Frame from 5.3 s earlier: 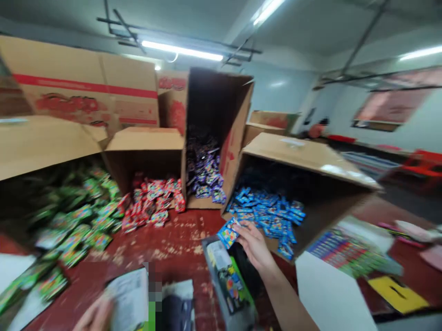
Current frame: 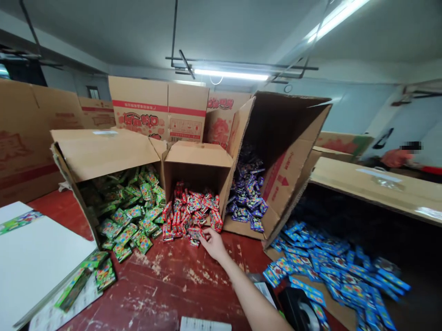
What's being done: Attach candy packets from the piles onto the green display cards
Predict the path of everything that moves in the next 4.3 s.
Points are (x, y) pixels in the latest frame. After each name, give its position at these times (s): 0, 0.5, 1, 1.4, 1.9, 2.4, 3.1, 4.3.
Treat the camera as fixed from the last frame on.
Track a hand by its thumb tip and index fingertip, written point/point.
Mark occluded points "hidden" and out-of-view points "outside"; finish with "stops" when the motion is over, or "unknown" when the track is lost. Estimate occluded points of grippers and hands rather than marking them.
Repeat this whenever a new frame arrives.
red candy packet: (197, 234) (212, 283) (180, 328) hidden hidden hidden hidden hidden
green candy packet: hidden hidden hidden (147, 239) (151, 247) outside hidden hidden
right hand: (203, 235)/(202, 232) (217, 281)/(214, 275) (176, 325)/(175, 313) (156, 289)/(162, 290) (152, 251)/(159, 243) outside/(179, 317) outside outside

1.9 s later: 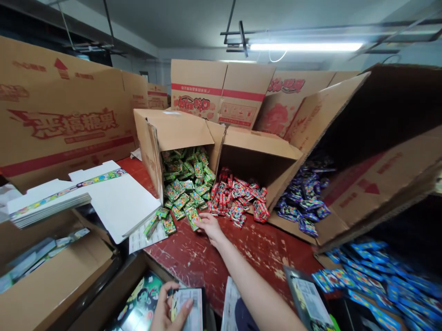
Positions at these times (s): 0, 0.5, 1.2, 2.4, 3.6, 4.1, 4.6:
green display card in clear sleeve: (187, 314) outside outside outside outside outside outside
green candy packet: (193, 219) (214, 293) hidden hidden hidden hidden hidden
left hand: (190, 297)/(177, 282) (206, 321)/(191, 286) (204, 325)/(194, 304) (191, 302)/(192, 303) (214, 282)/(210, 282) (219, 285)/(215, 286) (222, 277)/(219, 286)
right hand: (193, 222)/(198, 218) (225, 299)/(219, 280) (216, 326)/(207, 307) (209, 307)/(207, 311) (240, 274)/(240, 273) (235, 275)/(237, 254) (231, 284)/(237, 252)

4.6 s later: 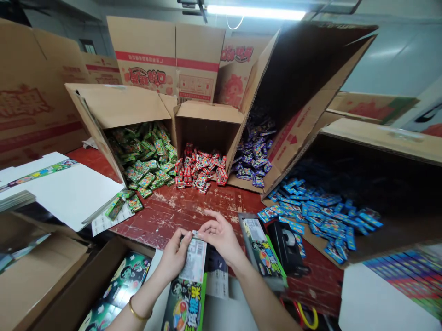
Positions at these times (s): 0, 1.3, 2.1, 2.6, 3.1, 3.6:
green display card in clear sleeve: (187, 290) (195, 292) outside outside outside outside
left hand: (192, 234)/(191, 241) (198, 278)/(179, 243) (196, 290)/(187, 275) (199, 283)/(199, 284) (202, 269)/(200, 272) (197, 269)/(198, 278)
right hand: (198, 236)/(204, 212) (232, 280)/(233, 248) (217, 278)/(235, 253) (208, 282)/(225, 253) (210, 274)/(222, 249) (213, 279)/(220, 257)

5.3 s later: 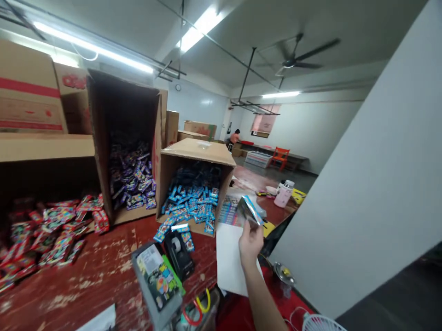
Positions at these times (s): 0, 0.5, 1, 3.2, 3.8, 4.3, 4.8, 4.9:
green display card in clear sleeve: (250, 211) (241, 214) stops
green display card in clear sleeve: (157, 279) (157, 279) (161, 277) outside outside outside outside outside
right hand: (239, 222)/(241, 211) (244, 213)/(241, 210) (167, 249)/(159, 251) (109, 323)/(117, 304) outside unknown

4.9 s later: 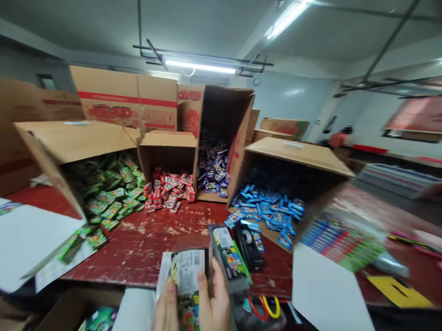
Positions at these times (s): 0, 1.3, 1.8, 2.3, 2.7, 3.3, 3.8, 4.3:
green display card in clear sleeve: (189, 292) (184, 288) (172, 278) (161, 270) (171, 277) outside outside outside
blue candy packet: (233, 220) (233, 220) (232, 225) (224, 230) (215, 261) (214, 257) (195, 257) (200, 270)
right hand: (201, 275)/(210, 257) (197, 304)/(203, 294) (231, 231)/(238, 216) (224, 246)/(227, 217) (215, 254)/(211, 244) (219, 247)/(216, 236) (203, 259)/(202, 254) (207, 277)/(211, 261)

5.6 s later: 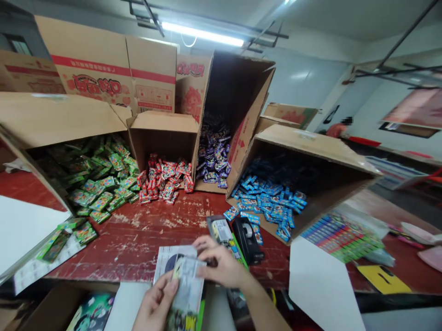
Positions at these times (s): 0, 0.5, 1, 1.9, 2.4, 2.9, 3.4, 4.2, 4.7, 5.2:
green display card in clear sleeve: (185, 299) (168, 289) (155, 282) (164, 315) (167, 306) (159, 294) (152, 285) (151, 317) hidden hidden
purple candy packet: hidden hidden (201, 203) (169, 250) (171, 256) hidden hidden hidden hidden hidden
red candy packet: hidden hidden hidden hidden hidden (176, 197) (173, 212) hidden hidden hidden
green candy packet: hidden hidden hidden hidden hidden hidden hidden hidden (139, 186) (155, 211)

